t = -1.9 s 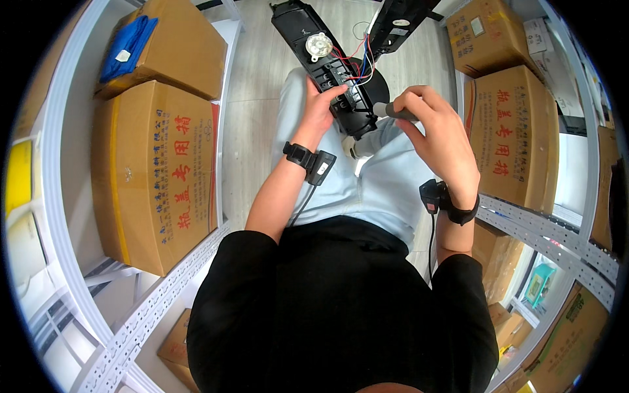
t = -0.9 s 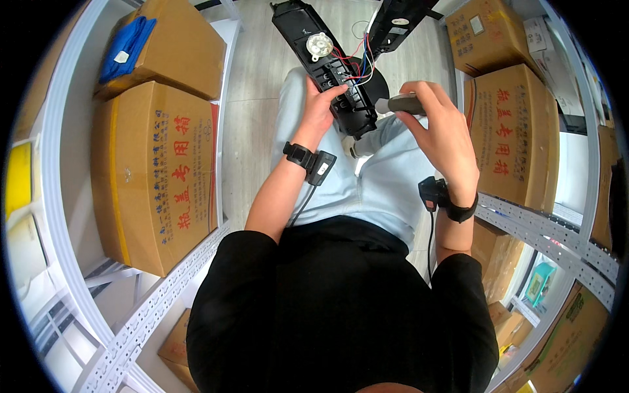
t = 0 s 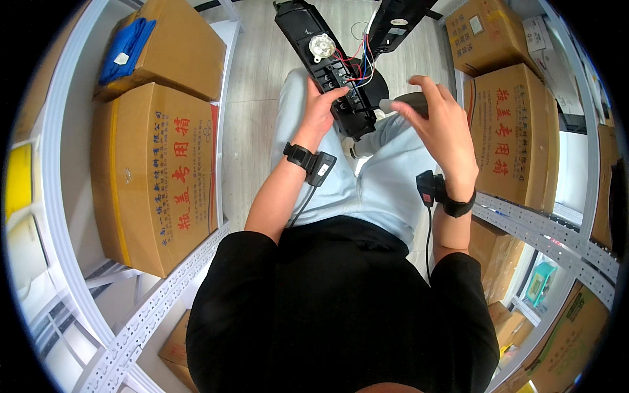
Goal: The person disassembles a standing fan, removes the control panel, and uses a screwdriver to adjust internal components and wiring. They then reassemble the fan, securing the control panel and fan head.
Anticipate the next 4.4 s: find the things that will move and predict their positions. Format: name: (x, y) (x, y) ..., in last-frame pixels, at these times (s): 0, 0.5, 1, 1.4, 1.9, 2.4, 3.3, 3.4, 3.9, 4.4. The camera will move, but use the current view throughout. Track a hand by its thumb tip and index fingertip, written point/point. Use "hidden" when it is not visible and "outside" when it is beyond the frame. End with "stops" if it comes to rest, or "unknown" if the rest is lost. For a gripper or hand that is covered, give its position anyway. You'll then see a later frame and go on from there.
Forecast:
gray-handled screwdriver: (396, 105) (396, 103) (390, 100) (395, 106) (416, 93) (415, 88) (448, 85) (433, 89) (385, 108) (387, 110)
black control panel cover: (324, 68) (324, 69) (325, 69) (325, 69) (333, 72) (344, 82) (340, 82) (340, 82) (341, 83) (340, 88)
switch block with colored wires: (347, 91) (347, 92) (348, 90) (348, 92) (348, 96) (358, 104) (353, 101) (353, 102) (351, 104) (350, 109)
left hand: (347, 89)/(328, 68) (346, 88)/(329, 69) (347, 89)/(329, 70) (347, 89)/(328, 68) (347, 92)/(329, 69) (358, 98)/(353, 71) (339, 80)/(345, 80) (339, 80)/(345, 80) (340, 82)/(345, 82) (328, 70)/(336, 70)
right hand: (410, 107)/(412, 89) (408, 102)/(414, 85) (397, 109)/(408, 82) (404, 111)/(415, 91) (434, 98)/(449, 87) (432, 90)/(447, 84) (454, 107)/(437, 97) (438, 107)/(423, 97) (373, 110)/(366, 102) (371, 118)/(365, 102)

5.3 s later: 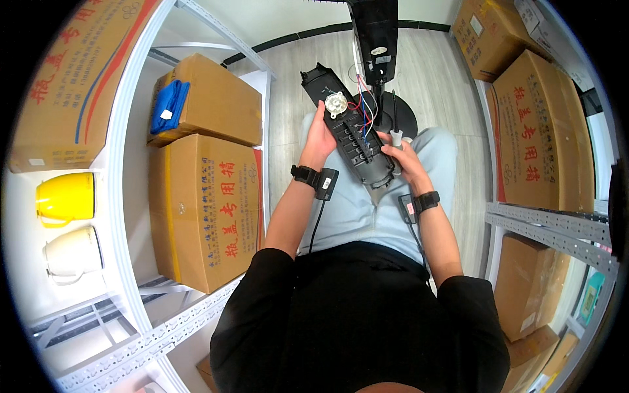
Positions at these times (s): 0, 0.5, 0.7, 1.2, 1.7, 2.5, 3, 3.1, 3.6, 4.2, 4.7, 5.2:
gray-handled screwdriver: (396, 139) (397, 139) (394, 130) (379, 115) (383, 102) (412, 75) (415, 105) (409, 103) (413, 102) (423, 105) (434, 89) (410, 36)
black control panel cover: (349, 126) (341, 127) (344, 130) (343, 128) (341, 130) (342, 127) (298, 114) (266, 116) (193, 150) (181, 161) stops
black standing fan: (377, 39) (377, 39) (377, 39) (377, 39) (377, 39) (377, 39) (377, 39) (377, 39) (377, 39) (377, 39) (377, 39) (383, 18)
switch block with colored wires: (362, 143) (357, 143) (359, 146) (360, 144) (355, 132) (375, 107) (389, 119) (384, 118) (385, 111) (366, 90) stops
left hand: (321, 100)/(339, 98) (316, 103)/(333, 102) (319, 105)/(337, 105) (324, 108)/(334, 105) (327, 109)/(333, 105) (327, 109)/(331, 107) (283, 112)/(286, 104) (252, 117)/(254, 106) (177, 157)/(180, 152) (177, 163)/(176, 160) (193, 123)/(182, 122) (379, 24)/(372, 8)
right hand: (382, 147)/(376, 132) (386, 141)/(377, 132) (381, 133)/(376, 124) (362, 126)/(363, 117) (366, 113)/(364, 107) (397, 81)/(388, 79) (399, 110)/(400, 109) (395, 110)/(397, 108) (398, 107)/(395, 105) (405, 107)/(405, 106) (420, 86)/(419, 81) (387, 30)/(411, 20)

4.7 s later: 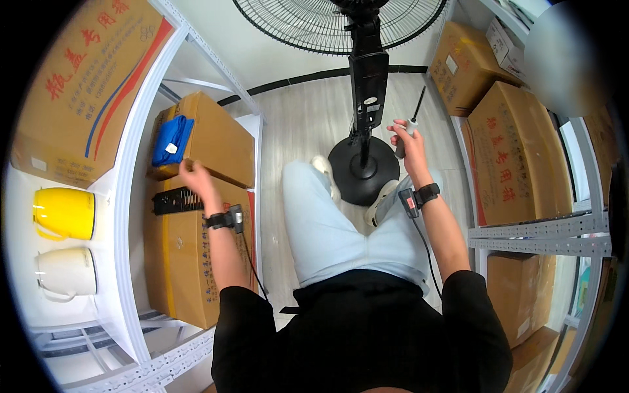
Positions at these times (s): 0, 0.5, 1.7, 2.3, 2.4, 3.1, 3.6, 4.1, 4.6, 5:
gray-handled screwdriver: (410, 127) (389, 84) (379, 92) (379, 72) (379, 72) (376, 75) (379, 76) (379, 67) stops
black standing fan: (369, 86) (368, 69) (368, 79) (363, 66) stops
left hand: (198, 162)/(187, 160) (363, 76)/(357, 62) (374, 82)/(360, 79) (368, 67)/(353, 69) (371, 67)/(357, 68) (370, 65)/(354, 70) (370, 67)/(359, 74) (366, 72)/(359, 69) (357, 110)/(351, 93) (337, 134)/(340, 127)
right hand: (398, 126)/(397, 122) (370, 81)/(389, 70) (358, 94)/(384, 69) (360, 82)/(368, 57) (363, 81)/(369, 56) (359, 78)/(370, 59) (363, 81)/(367, 66) (364, 73)/(367, 59) (361, 64)/(368, 61) (362, 65)/(370, 64)

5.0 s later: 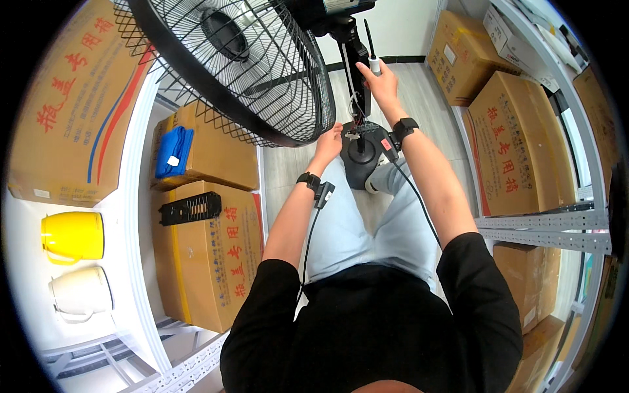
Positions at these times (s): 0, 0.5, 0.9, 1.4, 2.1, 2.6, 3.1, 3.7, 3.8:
black standing fan: (358, 71) (354, 71) (358, 69) (349, 73) (346, 84) (358, 83) (354, 78) (357, 86) (358, 86)
left hand: (338, 133)/(340, 125) (314, 132)/(316, 128) (342, 89)/(341, 83) (337, 73)/(344, 72) (341, 98)/(343, 89) (358, 100)/(355, 91) (339, 98)/(337, 90) (332, 109)/(329, 96) (334, 111)/(332, 99)
right hand: (358, 64)/(366, 61) (352, 64)/(360, 59) (360, 66)/(368, 60) (356, 69)/(363, 63) (372, 70)/(375, 65) (390, 74)/(391, 72) (386, 81)/(384, 77) (388, 89)/(385, 83) (391, 89)/(387, 82)

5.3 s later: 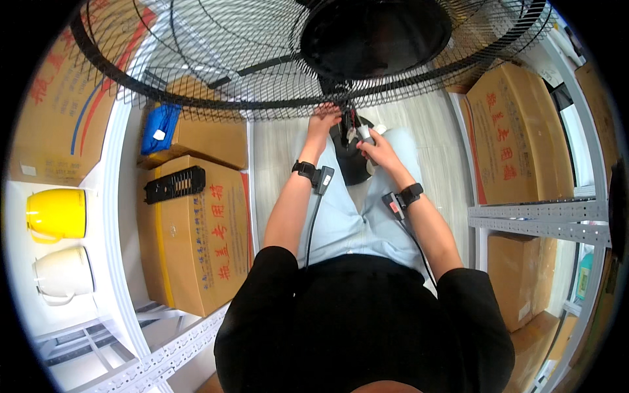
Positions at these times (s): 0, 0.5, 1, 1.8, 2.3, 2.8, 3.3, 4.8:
black standing fan: (339, 79) (352, 91) (351, 88) (354, 88) (348, 86) (347, 84) (346, 85) (350, 75)
left hand: (334, 112)/(336, 106) (339, 128)/(339, 122) (337, 134)/(337, 128) (338, 131)/(340, 129) (340, 130)/(338, 126) (345, 127)/(343, 122) (348, 126)/(345, 119) (354, 121)/(353, 110)
right hand: (358, 144)/(357, 131) (359, 137)/(360, 127) (363, 131)/(362, 130) (370, 131)/(365, 133) (365, 129)/(361, 132) (373, 124)/(362, 134) (367, 129)/(374, 127) (363, 132)/(366, 132)

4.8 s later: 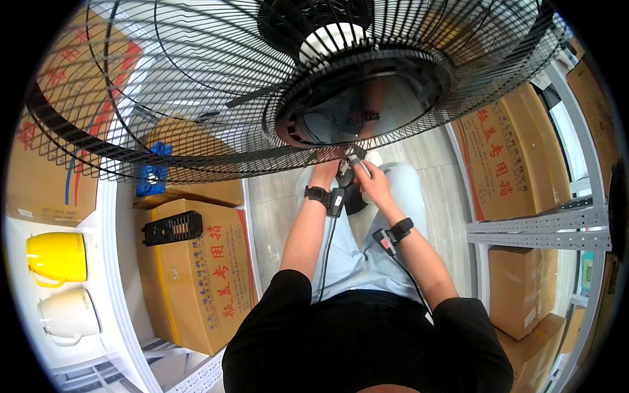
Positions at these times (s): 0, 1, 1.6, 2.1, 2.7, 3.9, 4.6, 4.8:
gray-handled screwdriver: (355, 160) (360, 164) (350, 161) (355, 157) (356, 158) (363, 169) (363, 171) (367, 175)
black standing fan: (336, 103) (344, 108) (330, 96) (323, 92) (325, 95) (332, 98) stops
left hand: (344, 151)/(341, 140) (343, 153)/(340, 142) (333, 138)/(334, 135) (342, 139)/(341, 135) (343, 138)/(343, 135) (335, 141)/(335, 133) (328, 139)/(331, 135) (321, 137)/(327, 132)
right hand: (354, 167)/(357, 165) (371, 161)/(359, 168) (361, 160)/(349, 168) (365, 159)/(354, 165) (359, 161)/(362, 157) (358, 177)/(366, 164) (362, 182)/(368, 172) (366, 186)/(370, 175)

